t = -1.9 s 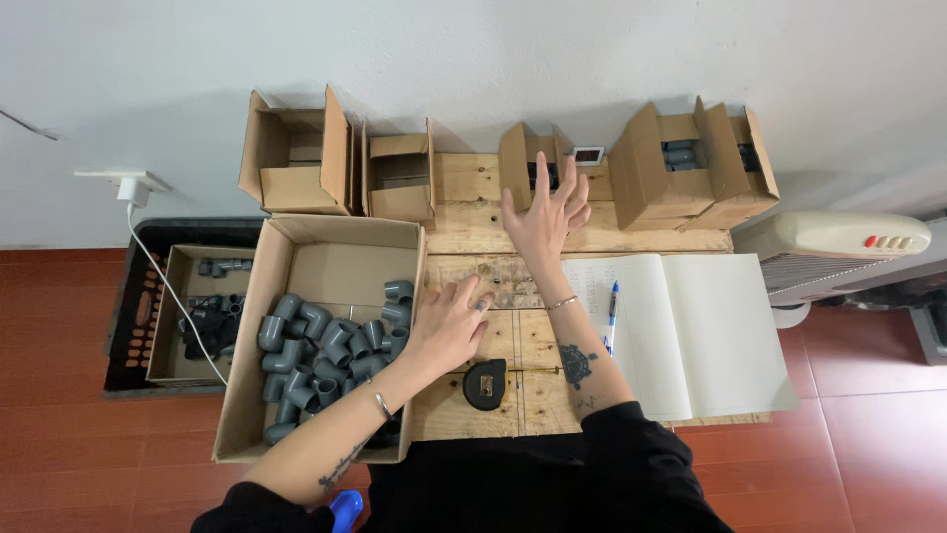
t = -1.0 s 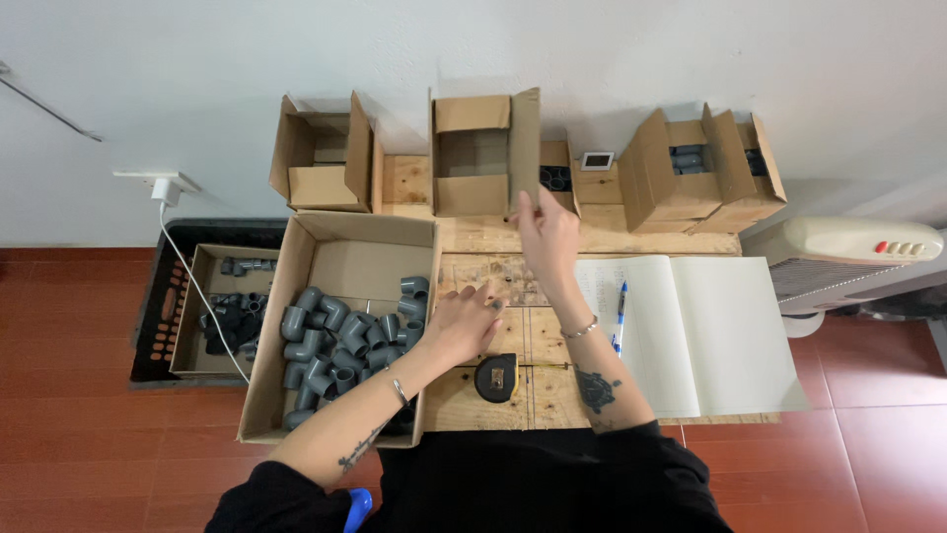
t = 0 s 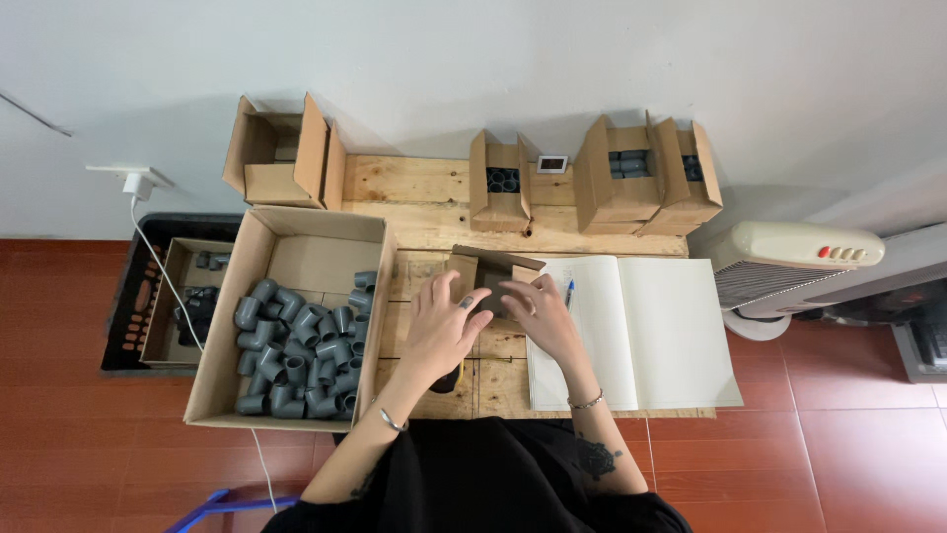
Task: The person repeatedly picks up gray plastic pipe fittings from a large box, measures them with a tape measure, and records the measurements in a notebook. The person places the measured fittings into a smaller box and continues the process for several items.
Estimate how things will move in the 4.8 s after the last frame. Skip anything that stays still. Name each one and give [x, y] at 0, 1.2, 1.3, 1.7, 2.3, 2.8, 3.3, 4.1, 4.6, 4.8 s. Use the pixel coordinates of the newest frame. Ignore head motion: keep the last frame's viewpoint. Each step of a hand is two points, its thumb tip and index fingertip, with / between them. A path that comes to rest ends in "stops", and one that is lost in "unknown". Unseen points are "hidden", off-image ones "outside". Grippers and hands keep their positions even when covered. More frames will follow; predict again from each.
black and yellow tape measure: [445, 378] [445, 378] [445, 378] [445, 378] [445, 378] [445, 378] [452, 358] [464, 350] [469, 305] [477, 313]
gray plastic elbow fitting: hidden hidden hidden hidden hidden [353, 286] [519, 290] [544, 272] [525, 250] [523, 250]
left hand: [490, 313]/[485, 294] [476, 339]/[429, 283] [475, 343]/[429, 285] [468, 337]/[443, 293] [331, 306]/[328, 288] [357, 287]/[362, 266] [475, 373]/[456, 330] [480, 384]/[476, 319] [475, 336]/[481, 275] [480, 348]/[488, 280]
right hand: [503, 299]/[503, 287] [517, 307]/[546, 264] [517, 309]/[554, 267] [522, 302]/[544, 263] [533, 293]/[531, 273] [514, 299]/[506, 281] [510, 302]/[513, 272] [539, 277]/[545, 248] [514, 261]/[526, 233] [512, 262]/[522, 234]

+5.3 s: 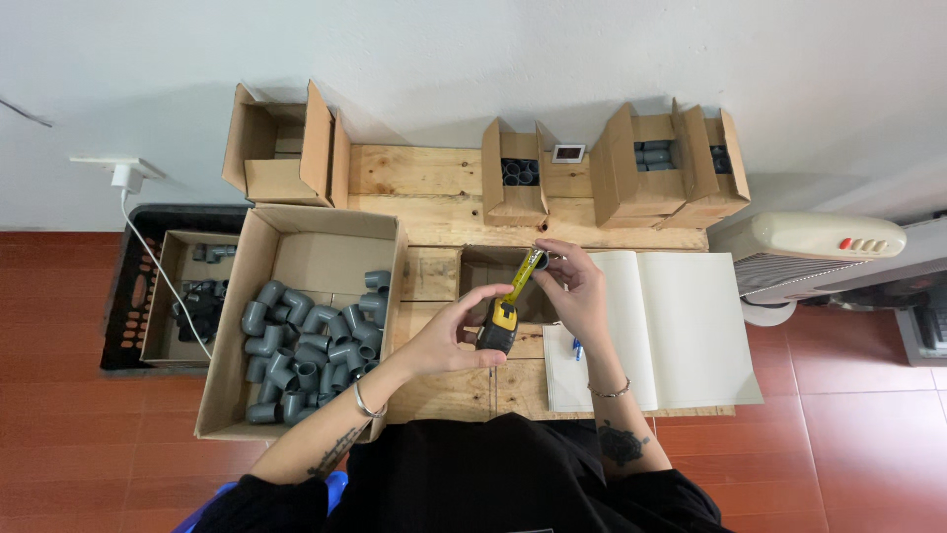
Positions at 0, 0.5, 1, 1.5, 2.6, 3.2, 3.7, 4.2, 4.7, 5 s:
right hand: [531, 272]/[540, 242] [532, 273]/[541, 243] [532, 272]/[540, 242] [529, 269]/[536, 238] [538, 258]/[539, 241] [539, 257]/[540, 240] [548, 253]/[540, 246] stops

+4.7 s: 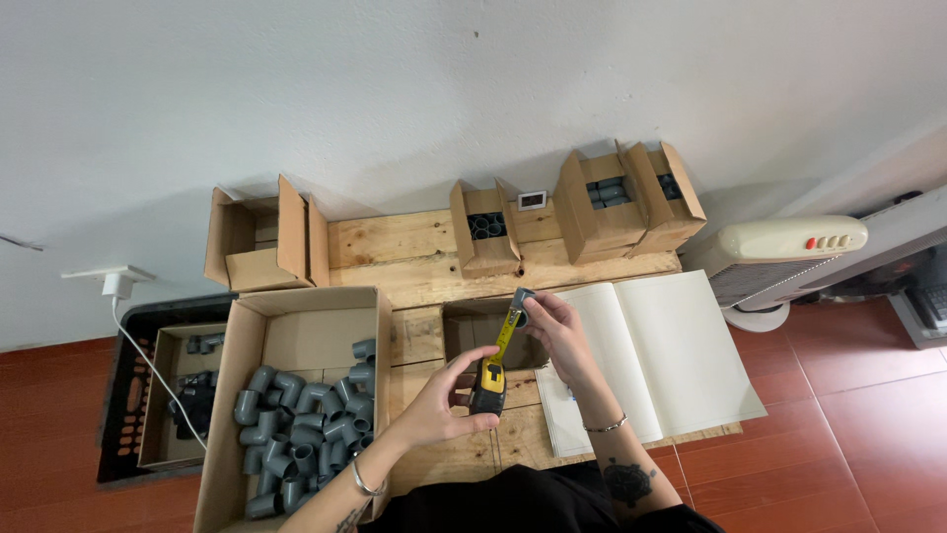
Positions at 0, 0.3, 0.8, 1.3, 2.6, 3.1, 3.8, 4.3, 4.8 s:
gray plastic elbow fitting: [522, 303] [523, 303] [527, 303] [509, 307] [500, 309] [511, 308] [502, 309] stops
left hand: [500, 421]/[500, 352] [501, 421]/[501, 352] [501, 417]/[497, 346] [501, 412]/[494, 343] [499, 412]/[495, 343] [498, 410]/[487, 339] stops
right hand: [528, 302]/[519, 305] [528, 301]/[521, 303] [526, 308]/[535, 304] [519, 310]/[508, 306] [515, 311]/[507, 307] [515, 318]/[512, 302] [502, 325]/[506, 303] stops

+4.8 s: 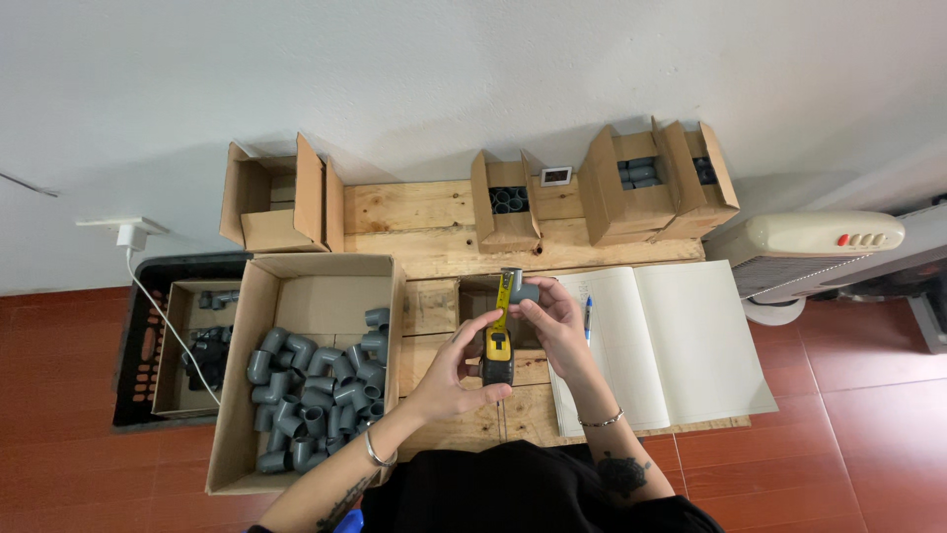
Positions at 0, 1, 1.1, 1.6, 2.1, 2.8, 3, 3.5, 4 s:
left hand: [512, 395]/[501, 315] [516, 414]/[516, 329] [516, 413]/[516, 329] [517, 414]/[517, 330] [513, 404]/[509, 324] [516, 408]/[513, 327] stops
right hand: [523, 302]/[524, 281] [554, 293]/[526, 283] [554, 295]/[526, 283] [552, 294]/[527, 284] [547, 290]/[535, 273] [532, 297]/[524, 276] [533, 297]/[524, 277] [532, 297]/[523, 278] [546, 295]/[531, 286]

